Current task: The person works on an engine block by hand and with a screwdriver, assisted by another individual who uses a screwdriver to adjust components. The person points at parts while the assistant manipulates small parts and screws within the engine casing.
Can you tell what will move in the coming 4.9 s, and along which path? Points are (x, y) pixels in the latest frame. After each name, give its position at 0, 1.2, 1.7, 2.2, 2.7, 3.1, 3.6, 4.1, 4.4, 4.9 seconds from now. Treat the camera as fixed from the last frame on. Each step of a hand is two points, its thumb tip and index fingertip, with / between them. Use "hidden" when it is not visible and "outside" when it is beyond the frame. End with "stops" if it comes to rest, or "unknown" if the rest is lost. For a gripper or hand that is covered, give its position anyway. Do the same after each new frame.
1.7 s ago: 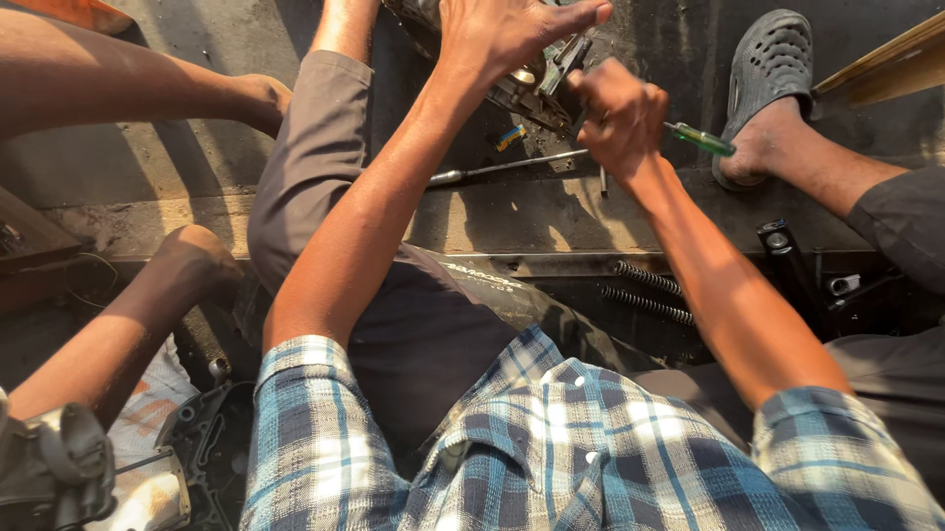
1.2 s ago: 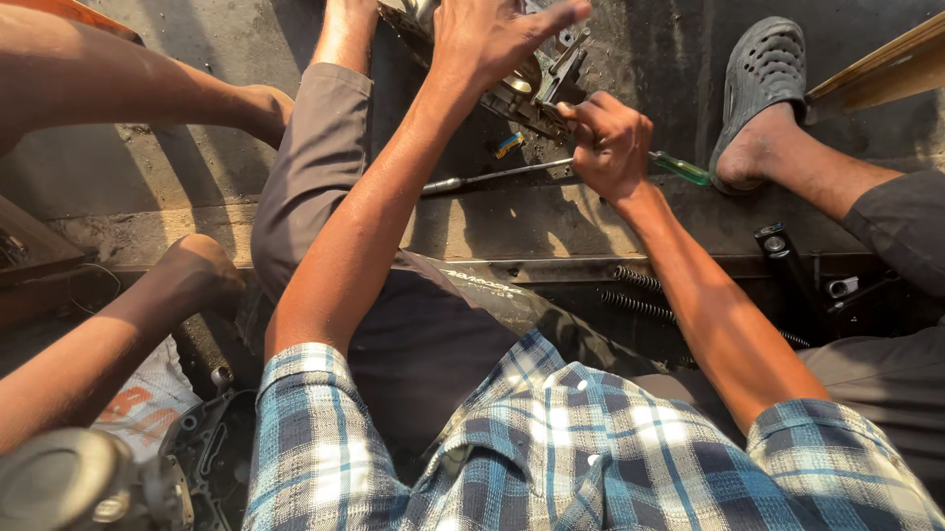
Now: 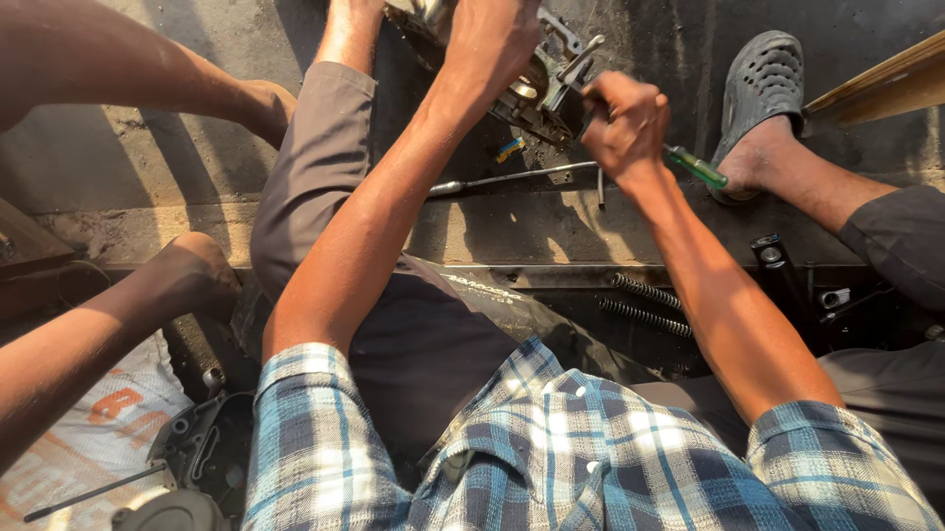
green-handled screwdriver: (659, 145) (656, 147) (648, 152) (655, 150) (670, 146) (701, 74) (701, 47) (698, 43) (699, 46) (688, 59)
metal engine block: (499, 59) hidden (494, 61) (495, 59) (497, 57) (499, 46) (488, 42) stops
right hand: (607, 88)/(601, 102) (600, 96)/(593, 103) (591, 91)/(590, 101) (590, 99)/(591, 96) (616, 108)/(613, 109) (598, 80)/(614, 79) (589, 70)/(594, 57) (588, 70)/(598, 62) (583, 68)/(591, 59) (581, 74)/(590, 66)

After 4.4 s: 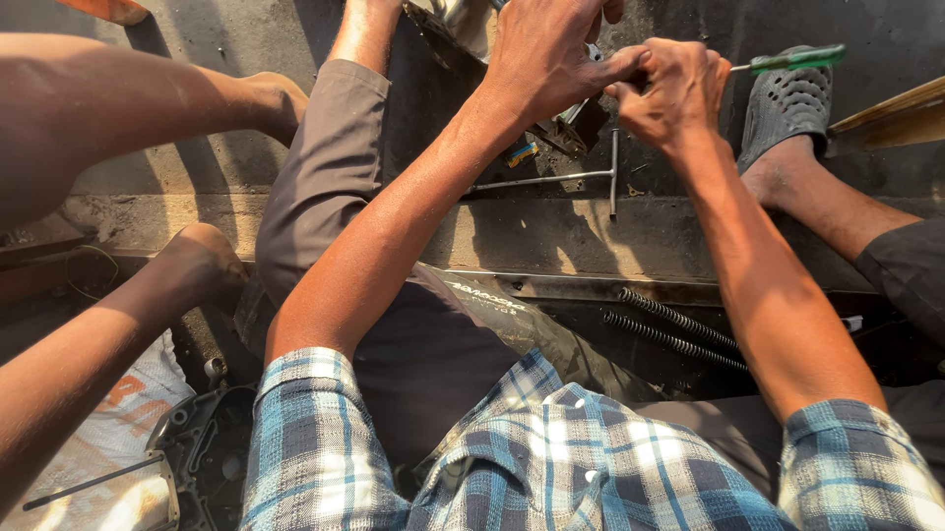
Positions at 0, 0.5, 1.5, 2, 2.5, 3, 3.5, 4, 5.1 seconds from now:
green-handled screwdriver: (734, 68) (721, 81) (723, 72) (720, 82) (715, 113) (698, 133) (690, 121) (695, 113) (700, 102)
metal engine block: (514, 59) (518, 54) (517, 56) (517, 55) (522, 58) (519, 57) (502, 53) stops
left hand: (647, 59)/(606, 23) (642, 50)/(607, 20) (645, 53)/(611, 23) (647, 50)/(611, 22) (658, 60)/(612, 23) (659, 52)/(605, 23) (644, 42)/(570, 31) (639, 35)/(613, 19) (632, 30)/(598, 22)
right hand: (611, 83)/(620, 75) (608, 90)/(619, 83) (604, 89)/(606, 84) (604, 88)/(624, 92) (611, 92)/(627, 103) (601, 87)/(619, 106) (602, 81)/(618, 96) (594, 80)/(613, 95) (600, 77)/(613, 90)

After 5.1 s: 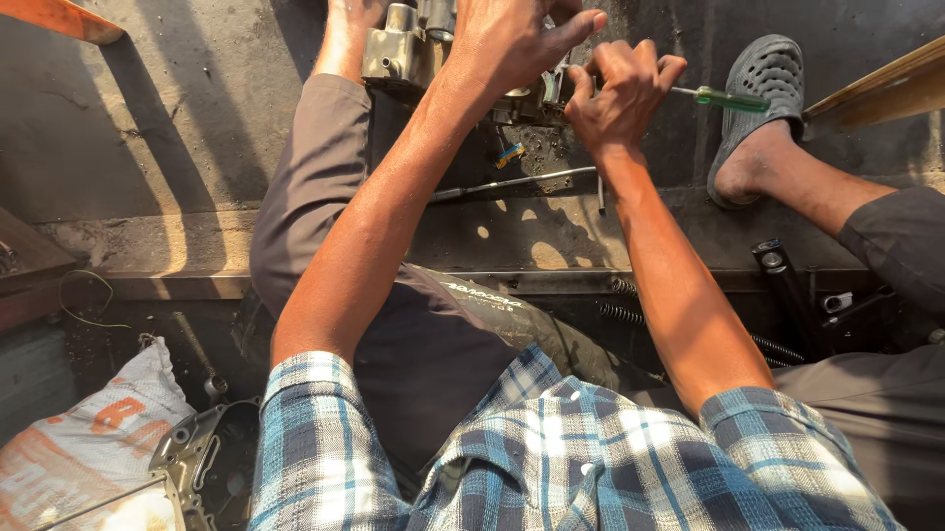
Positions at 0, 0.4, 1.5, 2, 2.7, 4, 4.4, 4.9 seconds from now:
green-handled screwdriver: (675, 90) (678, 81) (673, 81) (679, 75) (665, 85) (674, 61) (677, 74) (673, 78)

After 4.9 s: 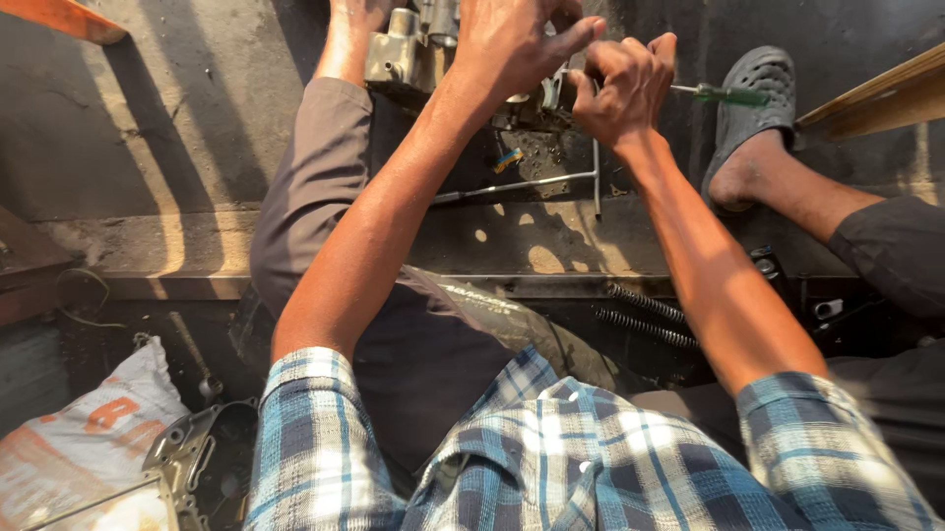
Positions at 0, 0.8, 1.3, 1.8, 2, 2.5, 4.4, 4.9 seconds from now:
green-handled screwdriver: (673, 87) (663, 99) (667, 100) (670, 81) (670, 79) (668, 95) (666, 97) (662, 107)
right hand: (578, 76)/(593, 84) (575, 86)/(589, 91) (576, 82)/(589, 90) (575, 84)/(591, 96) (574, 85)/(585, 95) (574, 94)/(586, 102) (578, 95)/(582, 103) (569, 104)/(583, 115)

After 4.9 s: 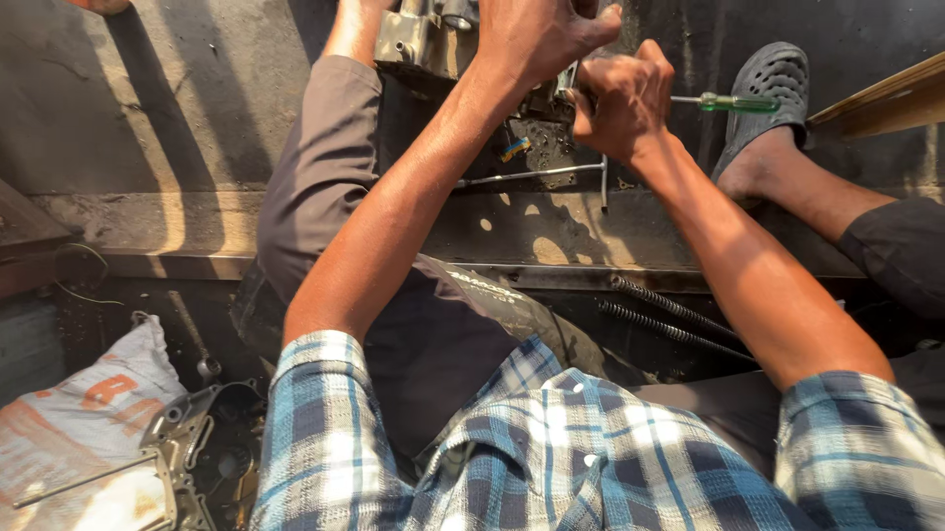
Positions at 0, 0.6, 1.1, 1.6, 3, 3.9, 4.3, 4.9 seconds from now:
green-handled screwdriver: (678, 99) (679, 95) (685, 89) (673, 103) (687, 98) (677, 107) (668, 116) (692, 73)
right hand: (583, 93)/(596, 105) (581, 83)/(600, 97) (588, 76)/(603, 87) (573, 99)/(596, 108) (596, 66)/(605, 79) (590, 67)/(605, 84) (578, 78)/(591, 92) (592, 65)/(605, 82)

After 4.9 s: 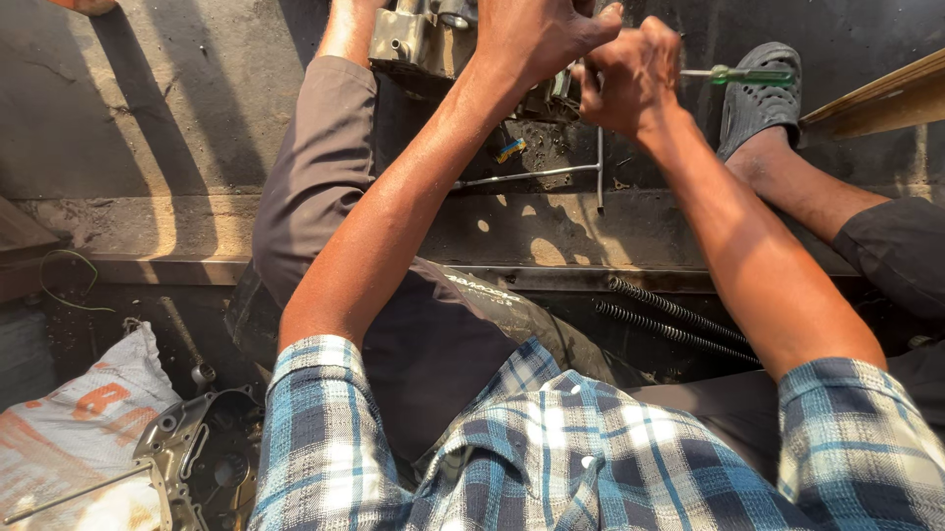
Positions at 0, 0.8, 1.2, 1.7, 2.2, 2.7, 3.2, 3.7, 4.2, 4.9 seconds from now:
green-handled screwdriver: (690, 72) (693, 78) (699, 80) (689, 86) (684, 93) (682, 86) (683, 91) (683, 96) (682, 91) (689, 89)
right hand: (590, 65)/(604, 82) (590, 73)/(603, 86) (598, 81)/(602, 85) (592, 77)/(597, 80) (584, 86)/(601, 94) (575, 77)/(597, 79) (583, 80)/(600, 88) (582, 78)/(601, 91) (584, 75)/(602, 85) (589, 61)/(608, 76)

